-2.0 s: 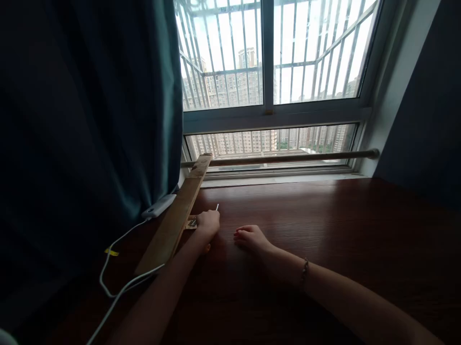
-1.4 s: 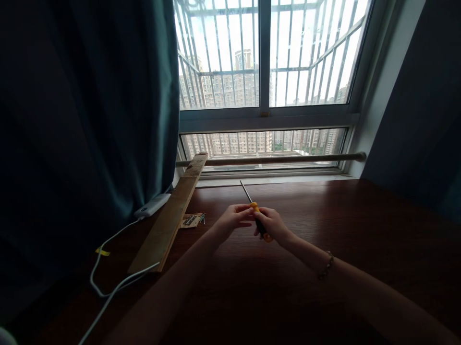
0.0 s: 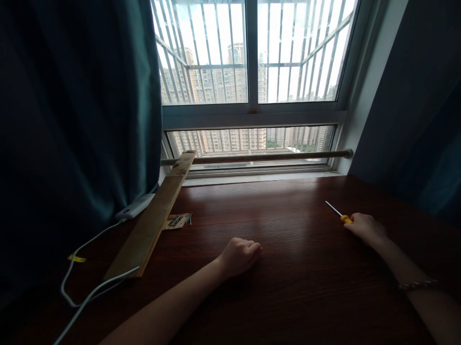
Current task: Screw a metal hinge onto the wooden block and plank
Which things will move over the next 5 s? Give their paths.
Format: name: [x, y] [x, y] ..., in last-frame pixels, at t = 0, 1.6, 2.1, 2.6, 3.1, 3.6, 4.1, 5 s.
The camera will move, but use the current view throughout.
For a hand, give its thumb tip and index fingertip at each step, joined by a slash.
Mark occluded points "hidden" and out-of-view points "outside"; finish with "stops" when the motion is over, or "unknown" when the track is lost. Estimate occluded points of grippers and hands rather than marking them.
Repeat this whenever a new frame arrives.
long wooden plank: [156, 212] [156, 212] [158, 213] [154, 216] [208, 208] [275, 208] [291, 206] [292, 210]
left hand: [259, 251]/[253, 256] [203, 197]/[201, 197] [154, 203]/[149, 209] unknown
right hand: [345, 224]/[350, 224] [247, 230]/[247, 231] [156, 240]/[160, 237] [144, 254]/[154, 247] [217, 242]/[220, 233] [297, 242]/[290, 235] [314, 238]/[306, 232] [316, 226]/[315, 222]

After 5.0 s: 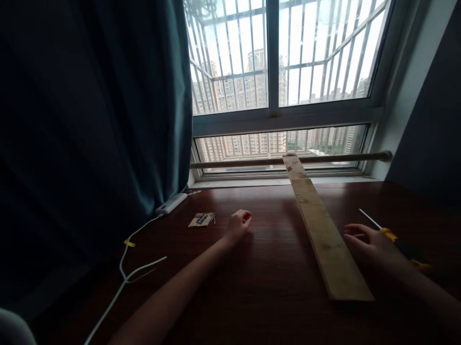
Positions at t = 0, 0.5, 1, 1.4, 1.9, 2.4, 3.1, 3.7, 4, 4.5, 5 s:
bunch of metal screws: [214, 218] [214, 218] [218, 217] [220, 221] [221, 221] [221, 221] [223, 224] stops
left hand: [251, 218]/[253, 216] [214, 220]/[214, 220] [217, 221]/[220, 221] [216, 220]/[218, 213] [213, 220]/[215, 213] [214, 220]/[217, 214] [221, 225]/[221, 225] [223, 227]/[223, 227] [223, 228]/[223, 229] [222, 227]/[224, 228] [221, 222]/[222, 222]
right hand: [344, 236]/[343, 231] [242, 238]/[239, 239] [222, 219]/[220, 217] [224, 223]/[222, 221] [227, 222]/[225, 219] [229, 223]/[225, 220] [230, 221]/[227, 218] [230, 225]/[226, 219] [231, 223]/[228, 220] [228, 223]/[223, 222] [231, 217]/[229, 217]

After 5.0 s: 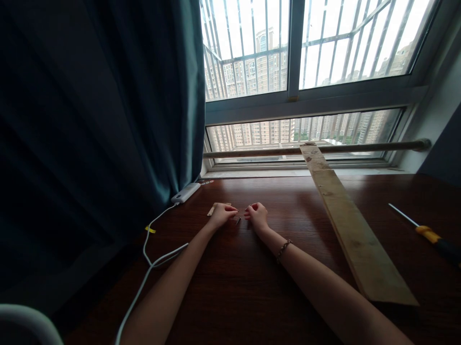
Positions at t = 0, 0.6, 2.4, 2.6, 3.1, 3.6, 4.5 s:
bunch of metal screws: [241, 215] [239, 220] [308, 230] [370, 231] [405, 233] [405, 237] hidden
left hand: [238, 212]/[238, 212] [240, 214]/[239, 214] [313, 226]/[308, 220] [379, 224]/[368, 221] [399, 237]/[400, 229] [402, 235]/[400, 228] [258, 207]/[262, 198]
right hand: [247, 207]/[245, 207] [240, 219]/[240, 218] [397, 233]/[395, 231] [403, 240]/[398, 235] [409, 239]/[406, 233] [411, 232]/[402, 228] [403, 233]/[404, 238]

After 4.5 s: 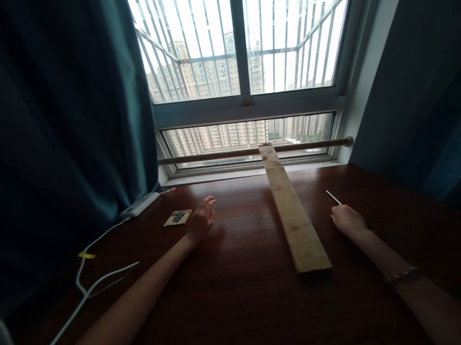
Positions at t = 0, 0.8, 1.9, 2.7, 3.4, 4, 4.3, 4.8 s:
small wooden block: [178, 218] [186, 217] [219, 212] [256, 172] [255, 176] [257, 184] [257, 184] [258, 189]
metal hinge: [179, 218] [187, 216] [218, 211] [262, 175] [284, 164] [274, 174] [271, 181] [271, 183]
left hand: [215, 211]/[218, 202] [194, 216]/[185, 218] [223, 217]/[219, 208] [257, 175]/[260, 177] [259, 179]/[257, 177] [263, 186]/[260, 184] [266, 187]/[264, 187] [270, 189]/[268, 186]
right hand: [333, 214]/[334, 218] [335, 217]/[337, 219] [312, 203]/[311, 195] [263, 176]/[263, 173] [281, 165]/[283, 165] [276, 175]/[278, 172] [271, 182]/[273, 177] [271, 184]/[270, 181]

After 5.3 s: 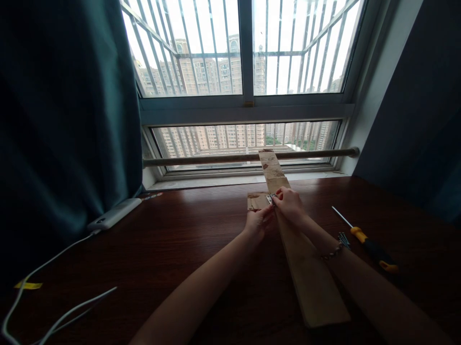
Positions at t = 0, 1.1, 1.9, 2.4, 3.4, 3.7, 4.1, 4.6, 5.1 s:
metal screw: hidden hidden hidden hidden hidden hidden hidden [341, 229] [273, 196]
right hand: [275, 197]/[276, 196] [275, 205]/[270, 196] [272, 205]/[262, 195] [274, 205]/[270, 191] [312, 194]/[309, 183] [355, 231]/[351, 233] [348, 233]/[345, 237] [344, 227]/[339, 226] [275, 192]/[275, 191]

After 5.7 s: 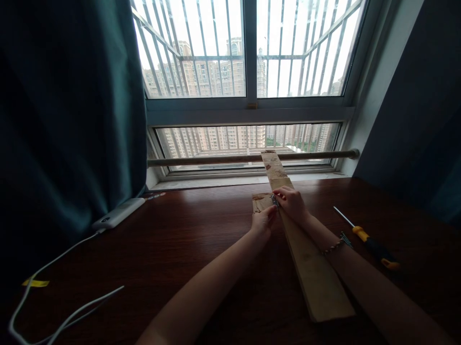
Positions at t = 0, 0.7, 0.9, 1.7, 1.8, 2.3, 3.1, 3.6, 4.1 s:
metal screw: hidden hidden hidden [325, 205] [308, 203] [277, 201] [281, 195] stops
right hand: [276, 195]/[272, 195] [315, 192]/[312, 190] [345, 220]/[341, 221] [326, 206]/[324, 206] [308, 198]/[307, 198] [279, 200]/[277, 202] [285, 193]/[282, 194] stops

